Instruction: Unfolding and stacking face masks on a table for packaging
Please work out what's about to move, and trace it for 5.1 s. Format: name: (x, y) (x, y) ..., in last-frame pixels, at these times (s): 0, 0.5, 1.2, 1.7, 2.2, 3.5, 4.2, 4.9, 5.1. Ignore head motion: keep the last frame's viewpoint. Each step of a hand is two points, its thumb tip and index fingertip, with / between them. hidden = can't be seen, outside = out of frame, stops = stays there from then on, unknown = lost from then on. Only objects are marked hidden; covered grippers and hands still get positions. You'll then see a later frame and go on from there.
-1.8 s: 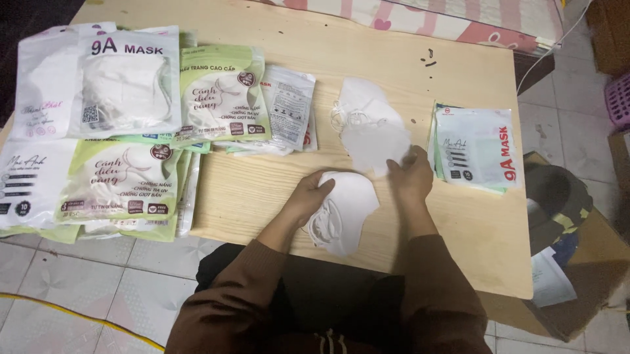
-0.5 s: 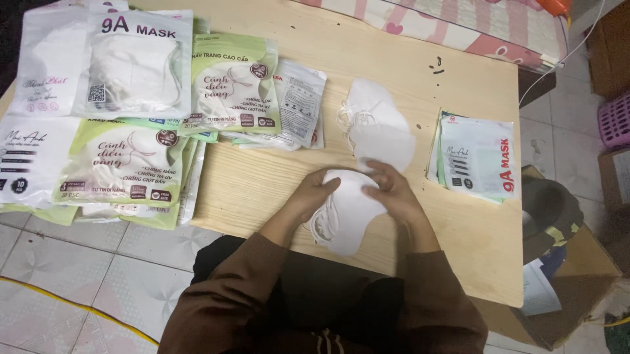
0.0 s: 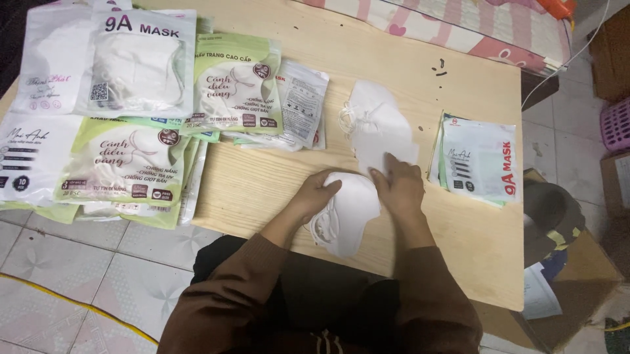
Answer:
stack of white face masks: (344, 212) (343, 213) (343, 214) (339, 218) (339, 220) (326, 220) (320, 233) (324, 225) (323, 226)
white face mask: (384, 151) (381, 165) (380, 168) (372, 204) (351, 206) hidden hidden hidden hidden
white face mask: hidden hidden hidden hidden (382, 134) (389, 157) (352, 214) (370, 203) (359, 218)
left hand: (342, 181)/(347, 173) (341, 180)/(345, 177) (342, 181)/(345, 177) (340, 179)/(345, 177) (344, 170)/(349, 175) (326, 189)/(335, 189) (324, 175)/(332, 186) (325, 179)/(328, 179) (325, 181)/(334, 185)
right hand: (370, 171)/(387, 157) (391, 172)/(421, 160) (395, 177)/(404, 172) (379, 197)/(391, 152) (357, 203)/(363, 159) (411, 157)/(418, 150) (369, 192)/(371, 184) (405, 184)/(396, 179) (386, 188)/(376, 186)

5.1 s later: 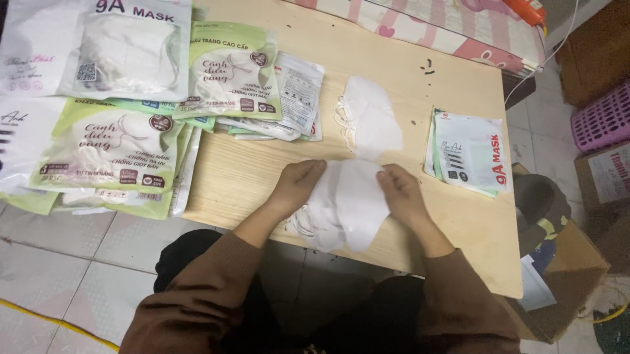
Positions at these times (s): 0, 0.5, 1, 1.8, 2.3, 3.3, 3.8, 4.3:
white face mask: (358, 202) (335, 201) (334, 201) hidden hidden hidden hidden hidden
white face mask: (374, 122) (372, 129) (372, 132) (339, 201) (341, 209) stops
white face mask: hidden hidden hidden (363, 107) (363, 107) (365, 132) stops
right hand: (382, 174)/(372, 172) (385, 140)/(384, 138) (380, 135)/(393, 129) (339, 183)/(347, 165) (358, 143)/(365, 132) (379, 120)/(390, 109) (379, 132)/(382, 128) (378, 132)/(390, 120)

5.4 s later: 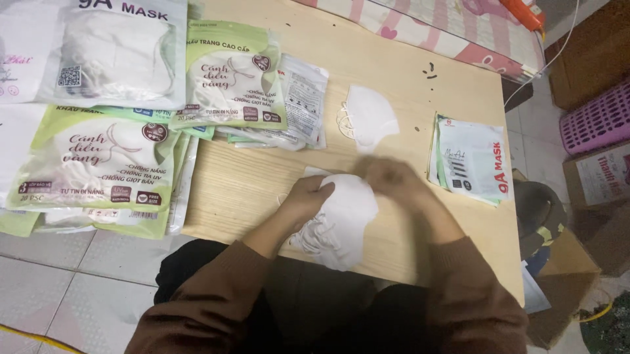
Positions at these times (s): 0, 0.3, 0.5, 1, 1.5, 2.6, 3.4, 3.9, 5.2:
white face mask: (370, 116) (366, 107) (371, 107) (373, 139) (379, 139) (373, 139) (411, 154) (359, 211) (355, 208)
left hand: (334, 181)/(336, 184) (336, 182)/(338, 185) (336, 183)/(340, 186) (334, 181)/(338, 182) (332, 191)/(332, 165) (331, 184)/(331, 181) (332, 179)/(334, 177) (333, 174)/(342, 175) (333, 173)/(339, 175)
right hand: (362, 181)/(361, 171) (359, 134)/(365, 120) (364, 134)/(367, 126) (388, 143)/(403, 133) (397, 135)/(403, 129) (388, 137)/(402, 130) (426, 150)/(431, 137) (378, 189)/(375, 183) (375, 185)/(369, 184)

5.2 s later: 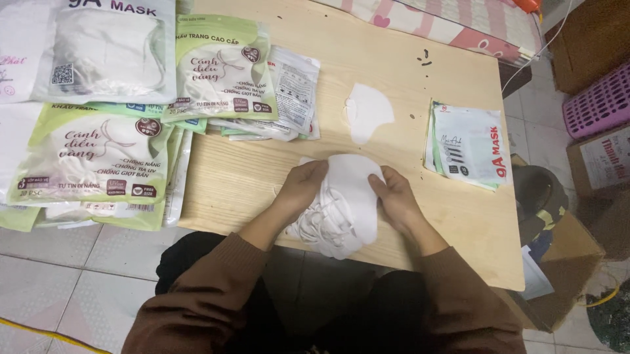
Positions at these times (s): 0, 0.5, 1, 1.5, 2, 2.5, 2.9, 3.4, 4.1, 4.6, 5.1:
stack of white face masks: (335, 212) (334, 210) (335, 208) (334, 219) (334, 223) (339, 222) (360, 210) (372, 145) (381, 143) stops
white face mask: (367, 111) (365, 110) (371, 102) (370, 182) (350, 201) (299, 157) (318, 171) (342, 213) (341, 214) (334, 231) hidden
white face mask: hidden hidden hidden hidden hidden hidden hidden hidden (410, 165) (359, 217) (349, 213)
left hand: (327, 162)/(334, 165) (329, 173)/(330, 168) (329, 179)/(337, 163) (339, 167)/(337, 172) (332, 167)/(333, 152) (267, 125)/(277, 116) (285, 136)/(295, 128) (334, 176)/(341, 181) (338, 181)/(342, 181) (351, 184)/(358, 183) (346, 181)/(352, 181)
right hand: (371, 175)/(366, 173) (382, 120)/(387, 117) (383, 105)/(387, 104) (381, 180)/(384, 171) (375, 184)/(380, 171) (322, 204)/(322, 155) (348, 185)/(361, 148) (388, 148)/(406, 136) (438, 150)/(442, 145) (360, 190)/(360, 183) (398, 160)/(405, 151)

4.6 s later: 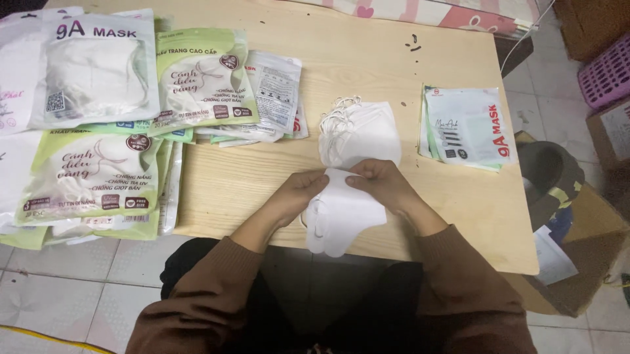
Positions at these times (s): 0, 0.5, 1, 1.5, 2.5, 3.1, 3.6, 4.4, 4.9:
white face mask: (346, 209) (338, 206) (336, 208) (337, 209) (327, 209) hidden hidden hidden hidden
white face mask: (366, 136) (366, 136) (367, 143) (368, 145) (376, 197) (341, 206) (339, 207) (328, 211) hidden
white face mask: hidden hidden hidden hidden hidden (369, 137) (368, 139) (379, 166) (342, 200)
left hand: (333, 176)/(342, 175) (330, 175)/(338, 175) (328, 176)/(338, 177) (331, 176)/(338, 176) (322, 174)/(331, 174) (326, 173)/(333, 171) (326, 175)/(332, 170) (322, 174)/(328, 170) (316, 169)/(326, 168)
right hand: (345, 182)/(346, 176) (384, 149)/(390, 139) (384, 153)/(401, 139) (386, 153)/(393, 148) (384, 162)/(381, 156) (347, 177)/(345, 174) (385, 153)/(408, 134) (411, 145)/(415, 129) (359, 175)/(355, 162)

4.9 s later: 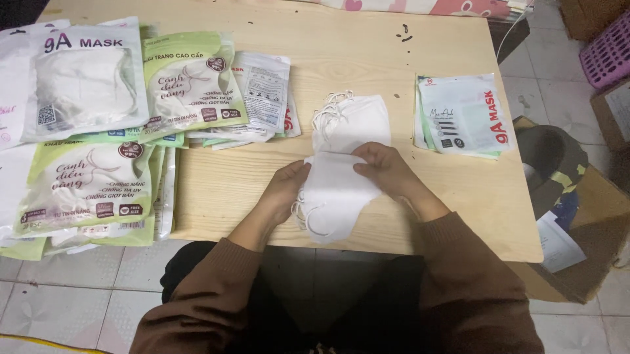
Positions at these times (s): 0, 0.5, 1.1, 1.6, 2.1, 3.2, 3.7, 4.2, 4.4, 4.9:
white face mask: (358, 125) (358, 125) (358, 125) (358, 125) (356, 131) (336, 197) (335, 197) (333, 196) (332, 197) hidden
white face mask: hidden hidden hidden hidden hidden (357, 127) (357, 127) (356, 131) (378, 120) (339, 192)
right hand: (351, 169)/(347, 156) (349, 172)/(344, 162) (348, 166)/(346, 159) (373, 141)/(381, 131) (376, 142)/(385, 135) (345, 173)/(344, 171) (375, 143)/(391, 128) (383, 136)/(388, 133) (414, 117)/(412, 116) (351, 166)/(351, 161)

